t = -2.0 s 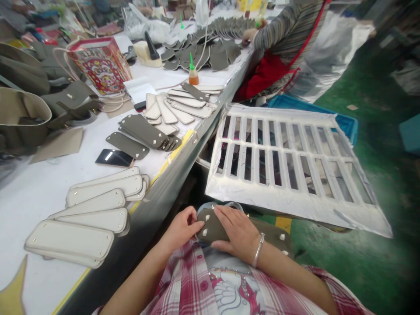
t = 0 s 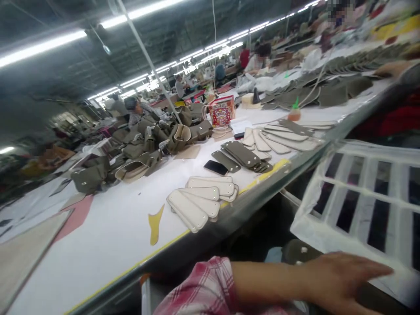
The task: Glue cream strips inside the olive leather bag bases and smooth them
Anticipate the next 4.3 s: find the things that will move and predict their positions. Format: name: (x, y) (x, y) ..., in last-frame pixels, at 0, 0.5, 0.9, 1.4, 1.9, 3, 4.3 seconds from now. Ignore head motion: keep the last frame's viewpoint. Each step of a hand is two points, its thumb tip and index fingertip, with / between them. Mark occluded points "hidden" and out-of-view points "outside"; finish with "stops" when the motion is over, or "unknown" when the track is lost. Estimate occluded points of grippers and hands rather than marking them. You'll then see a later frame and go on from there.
olive leather bag with studded base: (322, 267) (354, 297) outside outside outside outside (380, 309)
left hand: outside/(389, 272) (173, 217)/(169, 210) (342, 304)/(344, 268) outside unknown

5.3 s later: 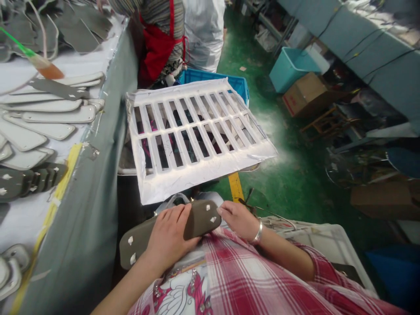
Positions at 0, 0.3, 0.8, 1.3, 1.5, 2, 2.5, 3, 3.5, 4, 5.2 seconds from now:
olive leather bag with studded base: (171, 233) (170, 233) (171, 234) (172, 228) (171, 226) (171, 226) (171, 226) (172, 224) (173, 227) (175, 233) (175, 237)
left hand: (197, 234)/(192, 207) (198, 234)/(192, 208) (203, 228)/(198, 206) (200, 226)/(198, 204) (197, 225)/(197, 203) (191, 223)/(196, 204) (194, 227)/(194, 202) (197, 228)/(193, 203) (199, 230)/(194, 204) (197, 235)/(194, 209) (190, 248)/(191, 215)
right hand: (218, 209)/(223, 219) (210, 214)/(222, 222) (209, 216)/(218, 223) (204, 219)/(211, 223) (202, 217)/(209, 223) (194, 223)/(202, 229) (207, 217)/(216, 226) (215, 208)/(224, 218) (214, 209)/(223, 219) (215, 214)/(225, 224) (217, 221)/(225, 228)

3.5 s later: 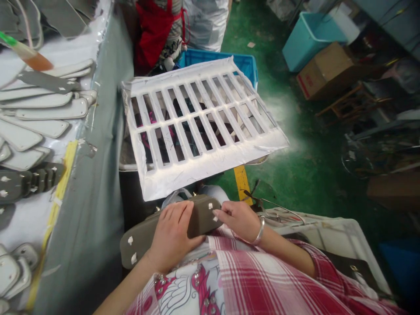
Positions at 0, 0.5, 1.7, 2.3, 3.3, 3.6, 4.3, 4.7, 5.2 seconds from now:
olive leather bag with studded base: (172, 229) (174, 236) (174, 241) (173, 243) (175, 230) stops
left hand: (200, 232)/(194, 204) (198, 238)/(194, 210) (190, 251)/(191, 217) (198, 251)/(211, 241) (197, 236)/(195, 212) (197, 234)/(192, 199) (198, 232)/(197, 209) (199, 232)/(196, 210) (212, 226)/(215, 208)
right hand: (216, 210)/(227, 220) (217, 216)/(228, 226) (219, 223)/(229, 231) (218, 220)/(228, 229) (220, 214)/(230, 222) stops

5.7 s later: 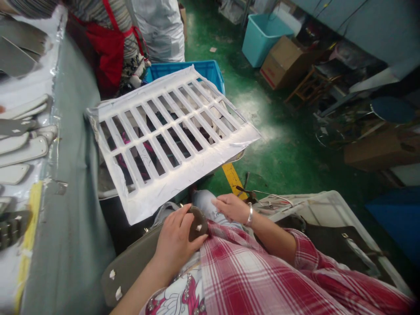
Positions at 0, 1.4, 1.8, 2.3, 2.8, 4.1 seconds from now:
olive leather bag with studded base: (156, 254) (157, 242) (158, 242) (158, 252) (156, 254) (153, 243)
left hand: (202, 233)/(195, 222) (185, 210)/(184, 200) (186, 216)/(188, 203) (200, 235)/(191, 203) (200, 235)/(186, 200) (202, 231)/(182, 199)
right hand: (210, 203)/(220, 213) (195, 209)/(205, 214) (201, 203)/(205, 208) (211, 217)/(212, 221) (194, 214)/(197, 214) (195, 206)/(190, 210)

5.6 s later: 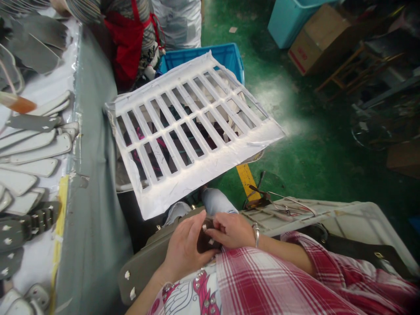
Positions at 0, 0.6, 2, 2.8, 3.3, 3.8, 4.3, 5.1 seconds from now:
olive leather bag with studded base: (171, 257) (172, 254) (172, 262) (171, 264) (170, 257) (165, 262) (156, 265) (136, 282)
left hand: (212, 246)/(205, 214) (199, 227)/(198, 201) (216, 245)/(205, 219) (216, 250)/(205, 219) (200, 228)/(199, 219) (188, 255)/(191, 235) (102, 291)/(113, 272) (100, 308)/(105, 275)
right hand: (208, 230)/(218, 231) (209, 223)/(218, 228) (204, 220)/(210, 218) (205, 221)/(210, 219) (205, 219)/(200, 217) (200, 228)/(197, 215) (168, 242)/(169, 227) (129, 296)/(114, 279)

